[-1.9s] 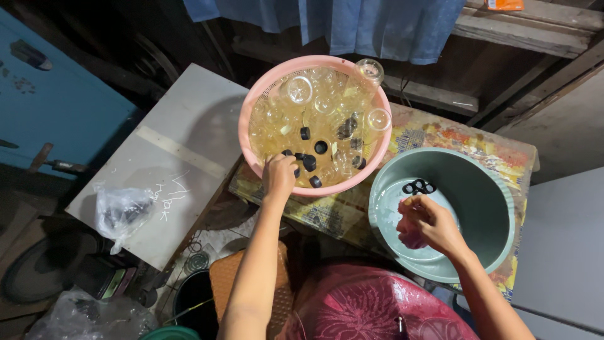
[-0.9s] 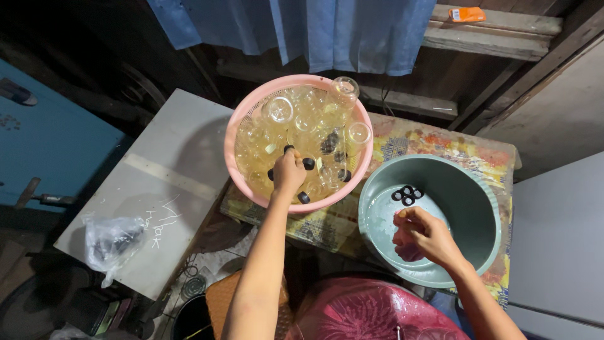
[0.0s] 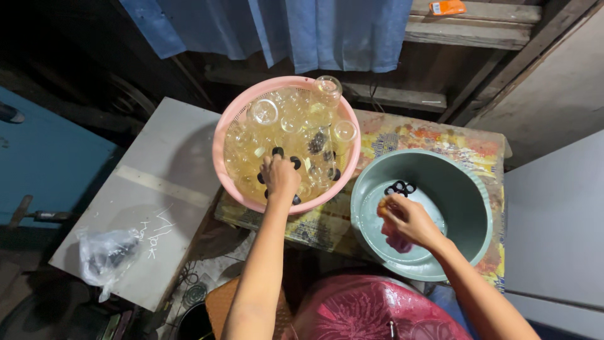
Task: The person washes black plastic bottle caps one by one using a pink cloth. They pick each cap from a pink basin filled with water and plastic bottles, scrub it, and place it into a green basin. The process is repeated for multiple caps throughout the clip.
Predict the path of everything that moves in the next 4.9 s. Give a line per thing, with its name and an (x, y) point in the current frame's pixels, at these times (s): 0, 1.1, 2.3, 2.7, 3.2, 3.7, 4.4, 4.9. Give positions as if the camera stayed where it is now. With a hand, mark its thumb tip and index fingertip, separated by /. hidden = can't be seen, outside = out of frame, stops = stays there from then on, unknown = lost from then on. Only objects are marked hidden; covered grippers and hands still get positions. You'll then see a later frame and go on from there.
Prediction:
pink cloth: (396, 233) (368, 197) (352, 196) (353, 204) (349, 192) (349, 190) (342, 202) (379, 214)
clear plastic bottle with label: (323, 111) (323, 111) (319, 94) stops
clear plastic bottle: hidden hidden (261, 156) (268, 156) (267, 159) (278, 156) (312, 123) (317, 140)
black bottle cap: hidden hidden (324, 148) (324, 148) (325, 141) (326, 134) (438, 234) (417, 224)
left hand: (292, 167)/(290, 166) (335, 168)/(298, 139) (288, 170)/(245, 148) (292, 170)/(248, 148) (292, 173)/(249, 151) (303, 174)/(259, 146) (332, 143)/(290, 113) (343, 141)/(312, 110)
right hand: (384, 211)/(384, 210) (345, 168)/(346, 152) (330, 173)/(327, 158) (331, 174)/(330, 168) (332, 167)/(325, 156) (329, 160)/(326, 144) (328, 182)/(330, 168) (371, 183)/(373, 177)

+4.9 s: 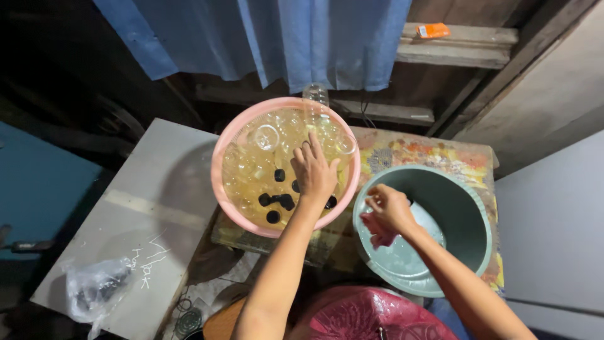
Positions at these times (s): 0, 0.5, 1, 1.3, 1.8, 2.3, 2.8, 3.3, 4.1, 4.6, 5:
pink cloth: (378, 229) (411, 228) (400, 251) (418, 261) (393, 251) (435, 210) (391, 251) (412, 236) (407, 249) (410, 249) (459, 235)
black bottle cap: (416, 239) (397, 231) (381, 225) (391, 230) (393, 216) (392, 216) (413, 234) (435, 252) stops
left hand: (340, 160)/(309, 130) (365, 208)/(355, 176) (375, 230)/(367, 217) (386, 219)/(386, 216) (397, 221)/(395, 213) (389, 217)/(392, 214) (330, 188)/(331, 185) (325, 202)/(326, 203) (333, 200)/(325, 197) (292, 209)/(286, 208) (376, 219)/(375, 216)
right hand: (369, 199)/(370, 192) (404, 218)/(406, 210) (389, 230)/(382, 230) (415, 224)/(405, 223) (401, 230)/(393, 224) (417, 232)/(401, 224) (406, 236)/(393, 224) (419, 226)/(411, 219) (415, 234)/(407, 228) (419, 230)/(411, 225) (469, 227)/(460, 220)

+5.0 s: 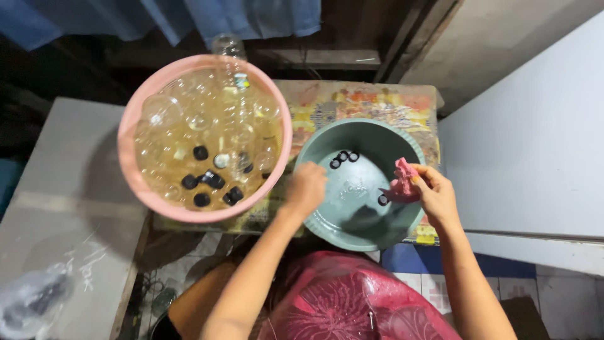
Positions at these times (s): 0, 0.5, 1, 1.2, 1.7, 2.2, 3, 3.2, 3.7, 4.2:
pink cloth: (403, 183) (403, 240) (397, 246) (393, 246) (396, 240) (375, 196) (307, 205) (299, 193) (269, 181) (251, 211)
black bottle cap: (383, 200) (383, 200) (383, 200) (383, 200) (388, 195) (385, 186) hidden hidden hidden hidden
bunch of black bottle caps: (343, 159) (347, 165) (349, 168) (351, 175) (368, 199) (360, 201) (252, 172) (219, 169) (248, 185) (231, 188)
left hand: (323, 178)/(322, 176) (357, 182)/(363, 163) (360, 172)/(360, 160) (358, 177)/(367, 168) (386, 204)/(386, 203) (366, 184)/(371, 188) (266, 171)/(261, 160) (235, 160)/(225, 140) (255, 167)/(260, 159) (239, 163)/(234, 170)
right hand: (412, 173)/(404, 167) (425, 239)/(419, 230) (416, 248)/(411, 239) (415, 251)/(410, 241) (416, 239)/(411, 229) (386, 180)/(374, 174) (308, 194)/(295, 180) (301, 180)/(295, 169) (264, 179)/(263, 160) (242, 182)/(236, 169)

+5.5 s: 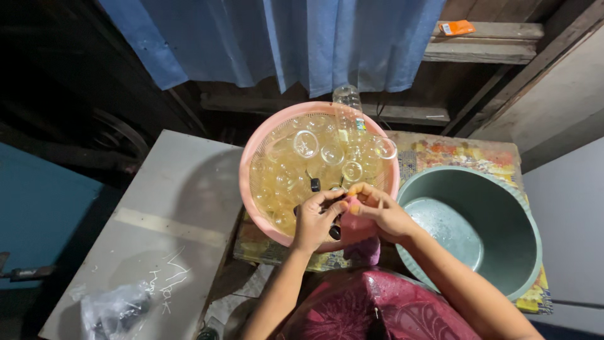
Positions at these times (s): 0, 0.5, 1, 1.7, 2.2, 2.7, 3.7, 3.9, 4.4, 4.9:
pink cloth: (360, 232) (350, 241) (386, 221) (383, 219) (409, 243) (392, 264) outside outside outside (229, 332)
green plastic basin: (466, 234) (466, 234) (466, 234) (461, 232) (558, 214) (532, 175) (157, 214) (173, 201) (162, 207) (155, 215)
bunch of black bottle caps: (333, 210) (332, 200) (317, 206) stops
left hand: (343, 203)/(342, 192) (329, 196)/(338, 189) (338, 202)/(335, 182) (363, 192)/(382, 194) (384, 215)/(404, 215) (360, 245)/(377, 241) outside outside outside outside/(207, 335)
right hand: (352, 204)/(349, 195) (348, 216)/(347, 207) (395, 196)/(392, 187) (429, 286)/(439, 250) (601, 270)/(593, 251) outside/(589, 212) (202, 181)/(190, 184) (211, 183)/(202, 185) (199, 218)/(198, 226) (222, 335)/(183, 326)

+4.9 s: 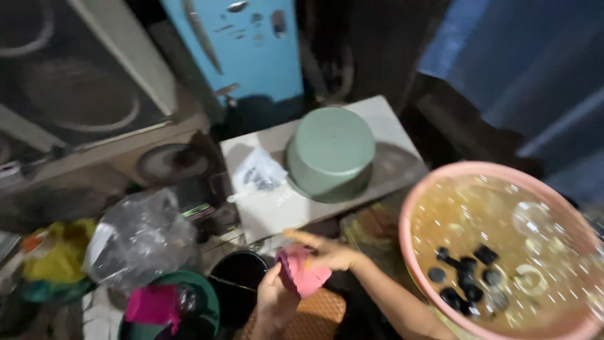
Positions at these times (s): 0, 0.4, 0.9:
pink cloth: (304, 271) (368, 289) outside
left hand: (276, 263)/(292, 255) (370, 292)/(378, 274) outside
right hand: (305, 269)/(289, 234) (382, 298)/(372, 266) outside

